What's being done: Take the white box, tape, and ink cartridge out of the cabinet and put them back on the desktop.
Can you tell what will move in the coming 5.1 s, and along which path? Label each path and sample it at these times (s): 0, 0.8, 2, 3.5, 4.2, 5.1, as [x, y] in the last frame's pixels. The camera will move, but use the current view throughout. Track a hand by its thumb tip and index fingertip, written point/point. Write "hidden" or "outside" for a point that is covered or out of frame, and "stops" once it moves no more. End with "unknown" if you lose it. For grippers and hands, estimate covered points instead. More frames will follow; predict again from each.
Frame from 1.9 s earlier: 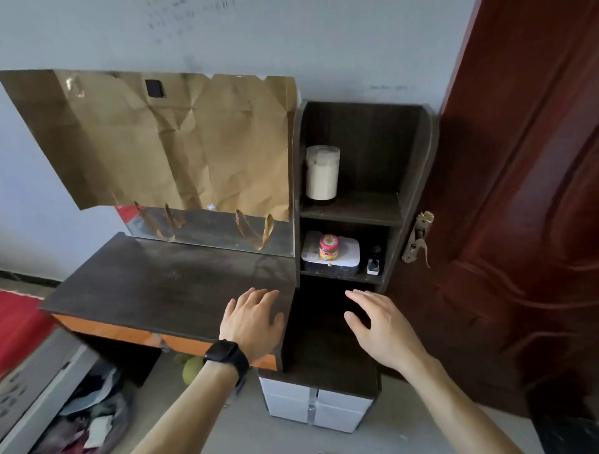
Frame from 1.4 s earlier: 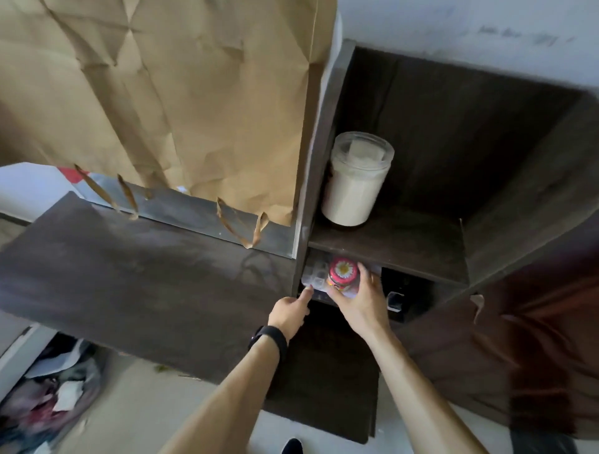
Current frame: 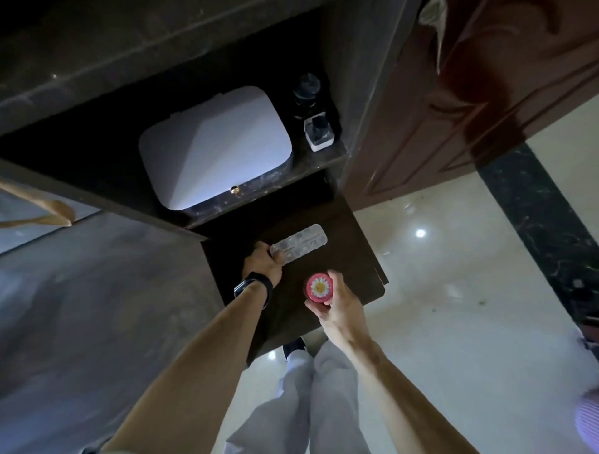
white rounded box: [216, 150] [216, 150] [247, 216] outside outside outside
left hand: [279, 248]/[270, 248] [273, 271]/[266, 263] [176, 278]/[119, 277] outside outside/[1, 366] [281, 246]/[241, 189]
right hand: [303, 306]/[325, 277] [324, 280]/[326, 252] [310, 232]/[313, 211] [45, 359]/[41, 307] [33, 353]/[49, 308] [315, 173]/[317, 106]

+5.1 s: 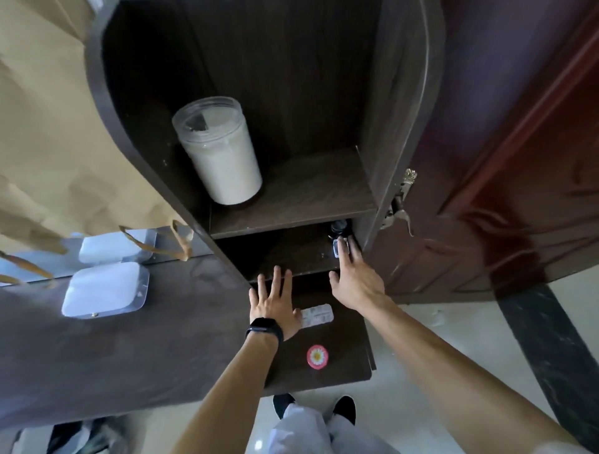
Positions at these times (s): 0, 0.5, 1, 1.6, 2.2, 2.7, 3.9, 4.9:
small clear ink bottle with black cap: [340, 247] [341, 275] [399, 338] [383, 325] [251, 310] [204, 316] [215, 298] [228, 253]
black ink bottle: [340, 227] [340, 227] [342, 228] [348, 275] [195, 339] [136, 326] [155, 294] [178, 258]
left hand: [300, 309]/[288, 268] [304, 307]/[288, 264] [348, 243]/[318, 214] [353, 288]/[337, 262] [217, 346]/[198, 326] [160, 335]/[148, 315] [174, 333]/[172, 300] [194, 290]/[196, 259]
right hand: [331, 271]/[341, 236] [339, 280]/[345, 269] [394, 339]/[404, 332] [375, 330]/[383, 319] [239, 323]/[241, 310] [194, 326]/[192, 315] [195, 327]/[202, 295] [218, 280]/[214, 250]

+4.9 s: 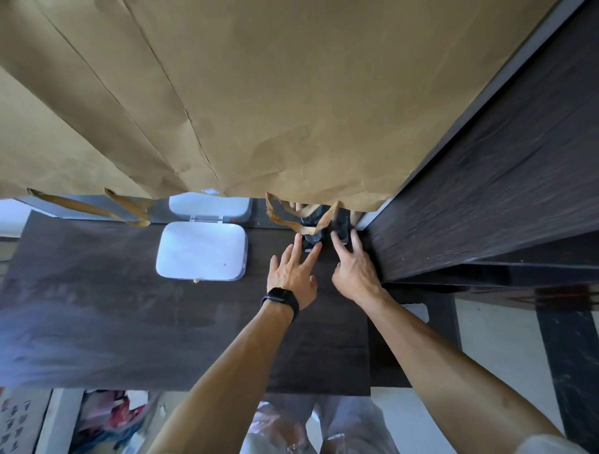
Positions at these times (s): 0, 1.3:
black ink bottle: [312, 241] [386, 408]
left hand: [312, 276]/[317, 240] [503, 377]/[508, 319]
right hand: [339, 268]/[335, 232] [568, 370]/[584, 314]

